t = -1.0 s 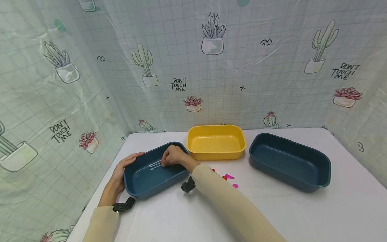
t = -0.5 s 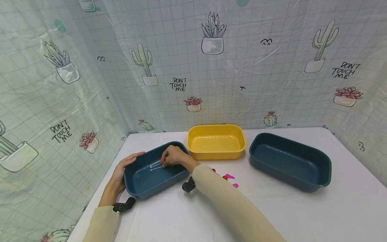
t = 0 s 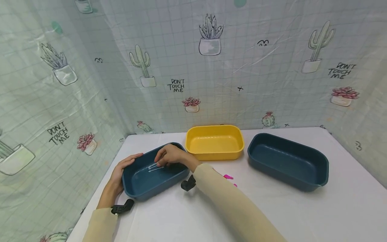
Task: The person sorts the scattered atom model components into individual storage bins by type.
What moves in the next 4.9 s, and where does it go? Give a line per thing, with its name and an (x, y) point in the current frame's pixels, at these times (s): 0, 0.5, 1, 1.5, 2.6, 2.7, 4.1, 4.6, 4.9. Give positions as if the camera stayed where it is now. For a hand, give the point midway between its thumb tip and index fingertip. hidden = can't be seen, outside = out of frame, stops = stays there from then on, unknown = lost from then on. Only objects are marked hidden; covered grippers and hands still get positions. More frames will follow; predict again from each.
right hand: (155, 164) (154, 159) (165, 156) (187, 158) (218, 170) (217, 171) (215, 177) stops

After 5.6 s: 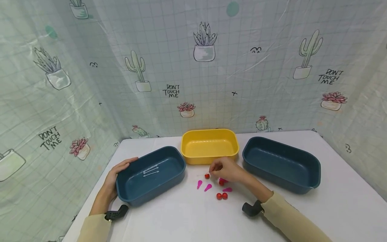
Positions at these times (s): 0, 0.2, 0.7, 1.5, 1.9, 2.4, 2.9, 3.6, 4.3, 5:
thin white stick: (204, 175) (203, 173) (198, 166) (181, 158) (170, 156) (158, 157) (154, 160) (149, 166) (147, 171) (150, 174)
right hand: (209, 174) (209, 172) (203, 167) (186, 157) (176, 155) (164, 156) (158, 159) (153, 164) (153, 169) (154, 174)

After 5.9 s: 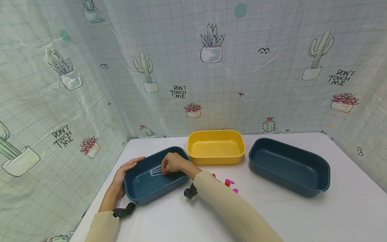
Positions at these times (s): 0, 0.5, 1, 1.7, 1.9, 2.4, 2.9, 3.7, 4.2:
left hand: (139, 160) (139, 160) (139, 160) (138, 160) (138, 160) (137, 160) (133, 160) (156, 149) (193, 160)
right hand: (162, 174) (162, 169) (165, 160) (188, 156) (196, 158) (213, 166) (225, 174) (230, 181) (230, 182)

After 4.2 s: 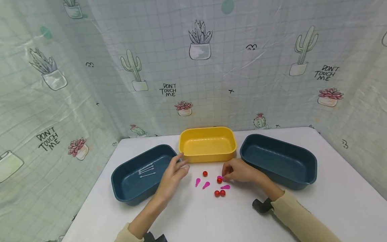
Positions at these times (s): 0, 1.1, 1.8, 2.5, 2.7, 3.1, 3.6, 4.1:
pink teardrop-shaped piece: (221, 177) (221, 178) (221, 177) (220, 168) (219, 166) (214, 157) (204, 141) (199, 141)
left hand: (184, 159) (186, 150) stops
right hand: (222, 179) (222, 179) (222, 177) (218, 168) (217, 165) (213, 153) (203, 140) (196, 138)

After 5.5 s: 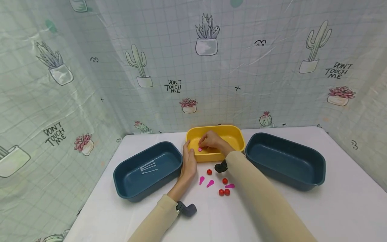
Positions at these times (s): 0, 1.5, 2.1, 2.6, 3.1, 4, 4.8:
right hand: (198, 146) (204, 138) (215, 158) (227, 179) (228, 186) stops

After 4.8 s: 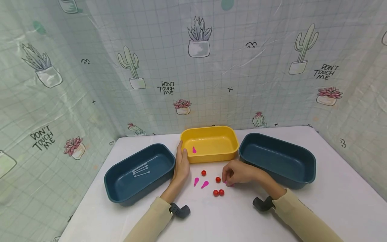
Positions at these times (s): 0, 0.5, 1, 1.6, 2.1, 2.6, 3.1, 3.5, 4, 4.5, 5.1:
pink teardrop-shaped piece: (229, 184) (231, 183) (228, 181) (225, 173) (220, 160) (212, 148) (207, 141) (204, 141) (200, 146) (200, 149) (200, 151)
right hand: (224, 184) (224, 182) (222, 178) (220, 169) (215, 158) (208, 144) (204, 137) (201, 137) (198, 143) (197, 146) (197, 147)

